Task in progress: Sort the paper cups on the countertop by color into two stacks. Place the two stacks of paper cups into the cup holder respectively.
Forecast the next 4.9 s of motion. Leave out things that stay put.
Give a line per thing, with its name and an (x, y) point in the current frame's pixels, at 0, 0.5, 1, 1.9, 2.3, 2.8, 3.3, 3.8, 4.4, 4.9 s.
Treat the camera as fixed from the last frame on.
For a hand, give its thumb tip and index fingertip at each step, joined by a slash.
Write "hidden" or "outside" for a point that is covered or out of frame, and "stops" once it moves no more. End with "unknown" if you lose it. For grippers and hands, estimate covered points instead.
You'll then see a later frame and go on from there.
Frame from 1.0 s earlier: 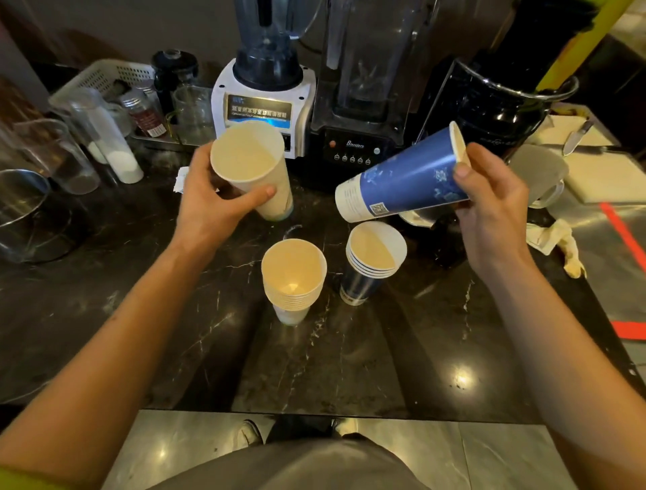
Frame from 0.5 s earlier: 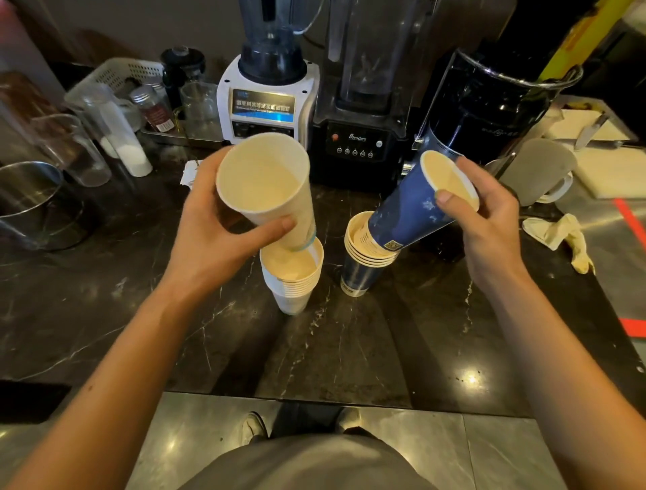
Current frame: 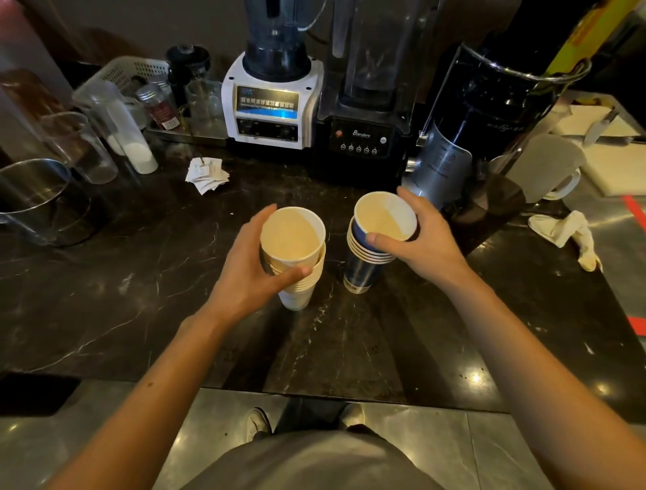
stack of white paper cups: (295, 279) (297, 267) (295, 265) (372, 240) (572, 319) outside outside hidden hidden hidden
stack of blue patterned paper cups: (365, 261) (369, 253) (371, 252) (467, 282) outside outside hidden hidden hidden hidden
left hand: (309, 271)/(277, 204) (312, 286)/(279, 215) (312, 301)/(279, 245) (380, 276)/(377, 238) (594, 367)/(589, 319) outside outside unknown
right hand: (369, 235)/(398, 191) (362, 254)/(393, 206) (354, 280)/(382, 236) (472, 303)/(491, 288) outside outside unknown

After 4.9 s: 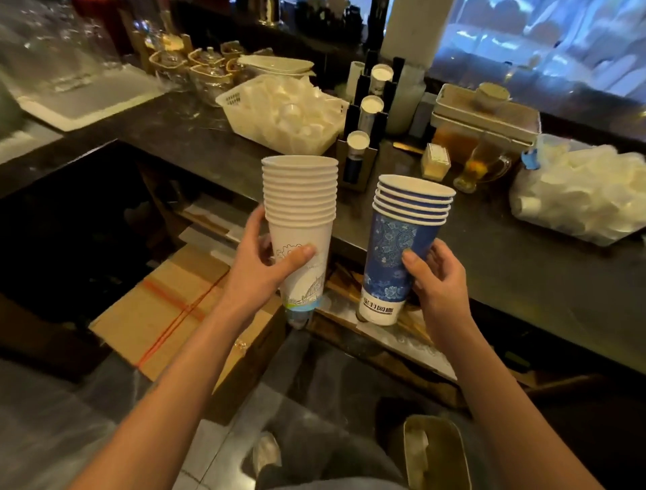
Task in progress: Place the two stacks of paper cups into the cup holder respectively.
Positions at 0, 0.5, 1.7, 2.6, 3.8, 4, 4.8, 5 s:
stack of white paper cups: (301, 232) (334, 135) (365, 49) (384, 60) stops
stack of blue patterned paper cups: (401, 249) (401, 170) (398, 77) (405, 96) (367, 101) (365, 105) (367, 100) (364, 116)
left hand: (314, 246)/(274, 195) (330, 153)/(310, 123) (363, 56)/(360, 88) (362, 49)/(364, 64) (366, 116)/(360, 76) (365, 117)/(360, 74) (369, 111)/(368, 98) (366, 127)/(366, 117)
right hand: (399, 251)/(405, 232) (403, 169)/(409, 163) (406, 59)/(393, 73) (410, 82)/(404, 95) (388, 93)/(387, 77) (382, 113)/(382, 83) (372, 123)/(374, 103) (369, 134)/(367, 117)

